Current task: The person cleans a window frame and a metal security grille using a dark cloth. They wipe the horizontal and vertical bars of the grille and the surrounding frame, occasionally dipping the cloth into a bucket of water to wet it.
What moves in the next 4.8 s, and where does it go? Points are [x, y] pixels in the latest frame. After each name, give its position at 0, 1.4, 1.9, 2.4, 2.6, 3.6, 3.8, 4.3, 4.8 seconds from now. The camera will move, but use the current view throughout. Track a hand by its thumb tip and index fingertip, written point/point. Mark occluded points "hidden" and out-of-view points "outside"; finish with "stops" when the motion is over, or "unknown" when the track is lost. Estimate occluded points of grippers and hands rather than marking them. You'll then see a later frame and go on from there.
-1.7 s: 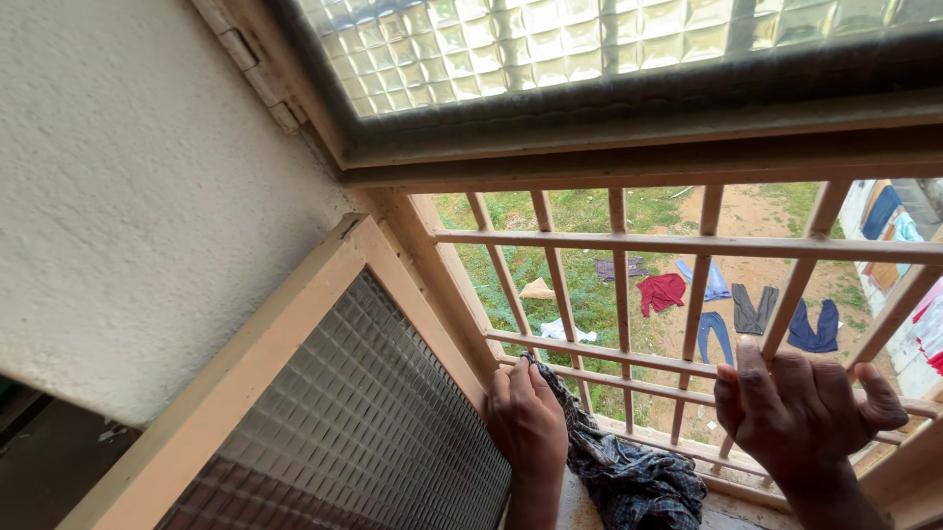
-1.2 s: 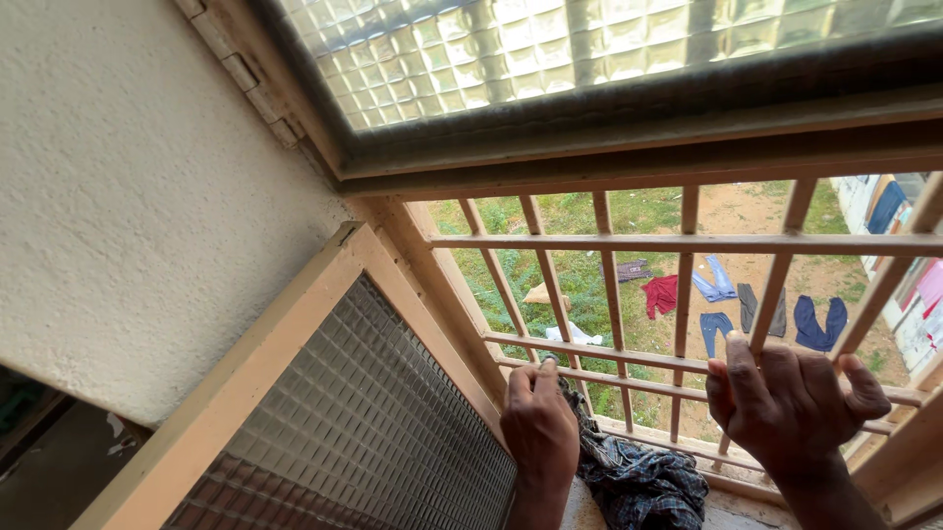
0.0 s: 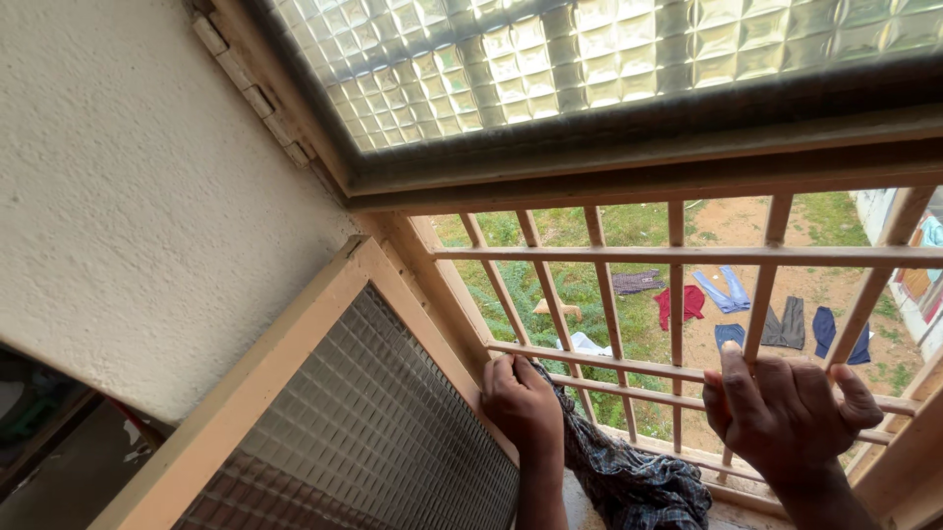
dark checked cloth: [622, 471] [666, 529] [647, 497] [639, 489] [643, 495] [607, 507] [616, 494] outside [631, 488]
left hand: [517, 356]/[519, 363] [577, 510]/[579, 502] outside unknown
right hand: [715, 365]/[733, 352] outside/[585, 487] [537, 418]/[534, 389] [542, 435]/[541, 414] [548, 447]/[547, 429] [585, 440]/[594, 438] [632, 452]/[646, 455] [610, 491]/[602, 468] [735, 416]/[781, 389]

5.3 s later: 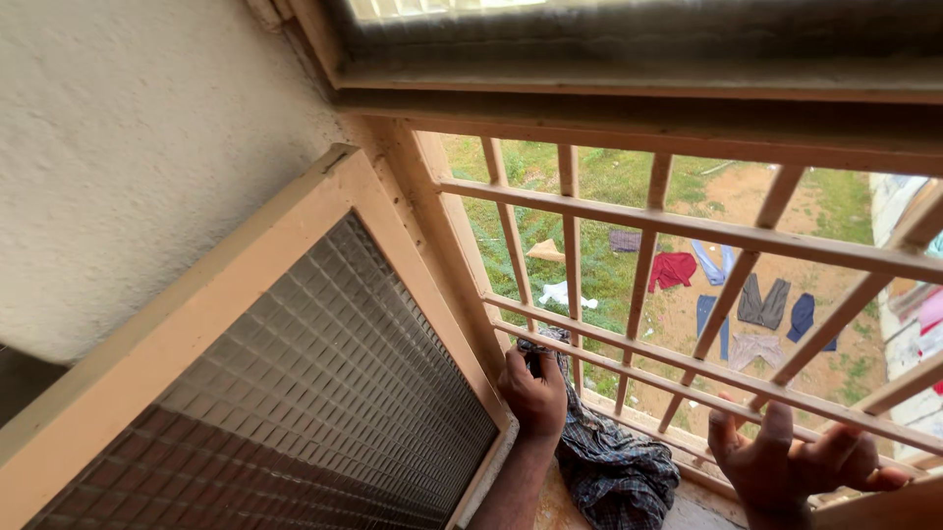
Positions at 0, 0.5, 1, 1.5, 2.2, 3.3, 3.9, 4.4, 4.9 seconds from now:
dark checked cloth: [604, 456] [614, 470] [617, 477] [640, 484] [632, 488] [641, 491] [665, 521] [656, 529] [658, 509]
left hand: [545, 344]/[534, 346] [553, 377]/[540, 376] [549, 394]/[538, 383] [581, 368]/[576, 362] [585, 404]/[574, 401] [631, 428]/[616, 424] [667, 455]/[652, 431] [704, 434]/[674, 423] [655, 443]/[652, 438]
right hand: [725, 415]/[783, 410] [724, 413]/[776, 401] [715, 414]/[768, 399] [712, 414]/[765, 403] [715, 415]/[766, 399] [712, 413]/[763, 400] [690, 491]/[749, 474] outside/[685, 526] outside

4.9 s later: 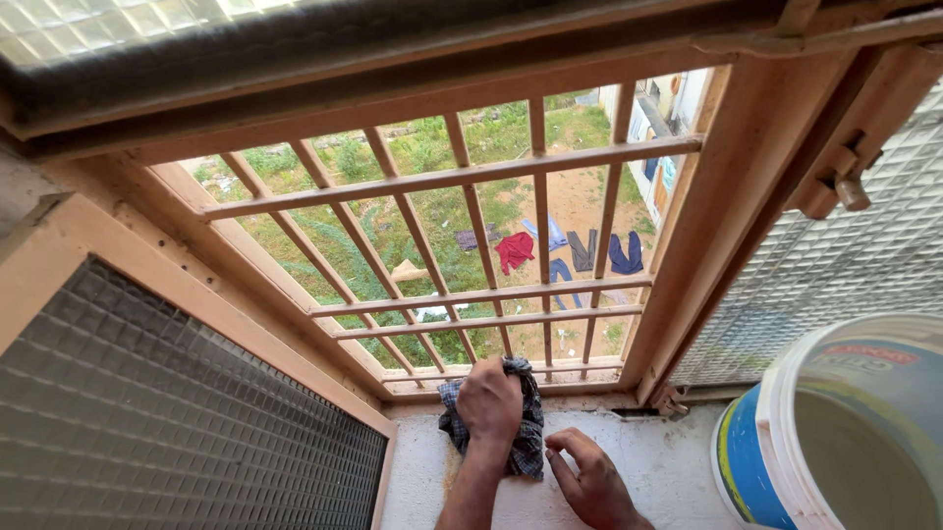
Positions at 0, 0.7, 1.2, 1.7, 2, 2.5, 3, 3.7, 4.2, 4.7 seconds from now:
dark checked cloth: [522, 424] [527, 421] [523, 428] [503, 412] [494, 405] [487, 413] [489, 401] stops
left hand: [502, 373]/[499, 371] [506, 361]/[504, 366] [539, 396]/[543, 381] [490, 316]/[452, 294] [493, 309]/[473, 281] [482, 308]/[469, 280] stops
right hand: [551, 455]/[549, 446] [552, 470]/[552, 462] [548, 412]/[551, 385] [546, 330]/[556, 316] [539, 339]/[547, 342] [530, 347]/[538, 350] [530, 336]/[538, 338] [533, 338]/[542, 343] [535, 338]/[542, 351] [564, 338]/[574, 341]

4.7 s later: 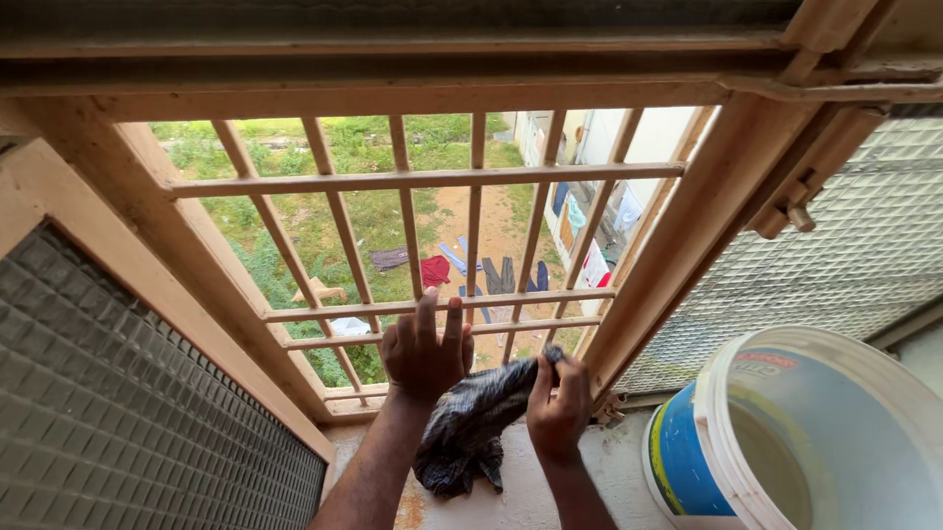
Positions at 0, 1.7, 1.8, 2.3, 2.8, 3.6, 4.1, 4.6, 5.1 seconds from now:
dark checked cloth: [471, 427] [533, 402] [499, 413] [512, 430] [484, 444] [575, 409] [573, 396] [579, 390] [598, 386]
left hand: [465, 324]/[454, 295] [518, 318]/[505, 287] [497, 323]/[483, 291] [487, 334]/[469, 302] [486, 333]/[470, 300] [477, 342]/[460, 306] stops
right hand: [541, 359]/[549, 362] [552, 365]/[554, 376] [528, 378]/[528, 388] [564, 350]/[573, 351] [564, 394]/[570, 400] [585, 348]/[652, 323] [553, 345]/[622, 323] [596, 336]/[640, 314] [586, 319]/[648, 287]

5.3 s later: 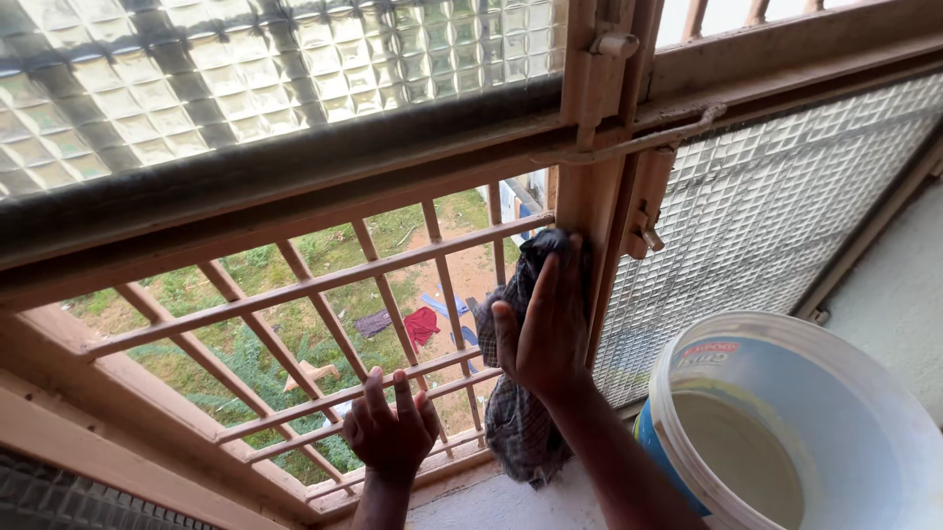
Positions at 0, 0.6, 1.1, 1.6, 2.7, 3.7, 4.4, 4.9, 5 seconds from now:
dark checked cloth: [519, 375] [526, 413] [528, 418] [528, 423] [558, 399] [535, 432] [527, 408] [534, 393] [534, 379]
left hand: [419, 394]/[393, 370] [421, 394]/[394, 368] [419, 390]/[394, 368] [420, 389]/[393, 364] [559, 285]/[543, 274] [531, 328]/[526, 324] [544, 246]/[547, 215] [556, 250]/[555, 245] [571, 259]/[572, 241]
right hand: [507, 310]/[557, 267] [483, 362]/[544, 305] [492, 347]/[540, 310] [489, 361]/[537, 320] [593, 482]/[600, 434] [580, 487]/[576, 462] [507, 295]/[534, 252] [516, 289]/[528, 276] [520, 283]/[538, 263]

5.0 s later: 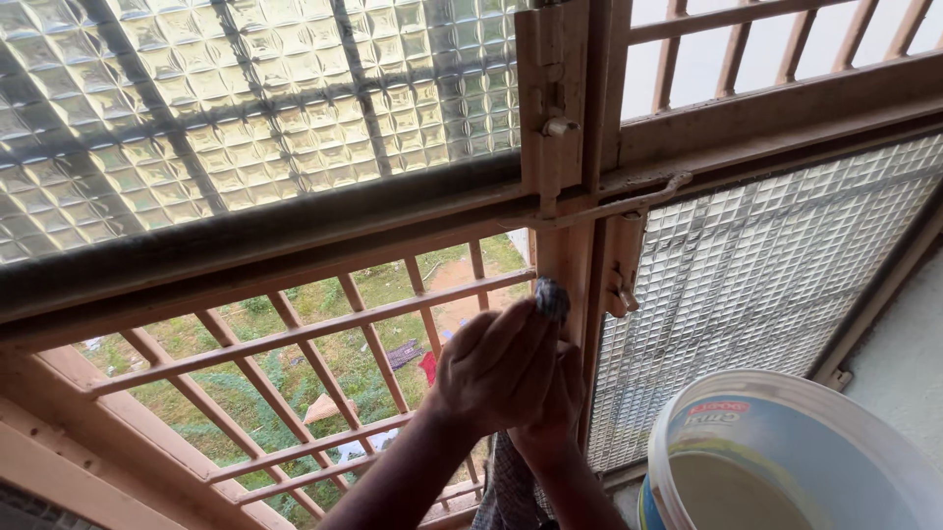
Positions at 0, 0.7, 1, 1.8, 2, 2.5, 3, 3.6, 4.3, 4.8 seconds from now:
dark checked cloth: [516, 449] [507, 501] [532, 488] [429, 454] [465, 451] [473, 402] [470, 415] [452, 396] [443, 407] [457, 389]
left hand: [553, 329]/[552, 312] [536, 353]/[525, 343] [482, 391]/[464, 344] [403, 321]/[381, 305] [395, 319]/[380, 305] [390, 317]/[378, 308] [388, 318]/[378, 306] [390, 325]/[380, 308] [379, 323]/[368, 311] [384, 325]/[371, 309]
right hand: [512, 346]/[528, 328] [525, 384]/[558, 342] [566, 379]/[573, 348] [406, 285]/[394, 260] [532, 243]/[531, 227] [517, 241]/[527, 230] [529, 240]/[531, 246] [523, 261]/[527, 243] [479, 280]/[494, 254] [538, 228]/[542, 226]

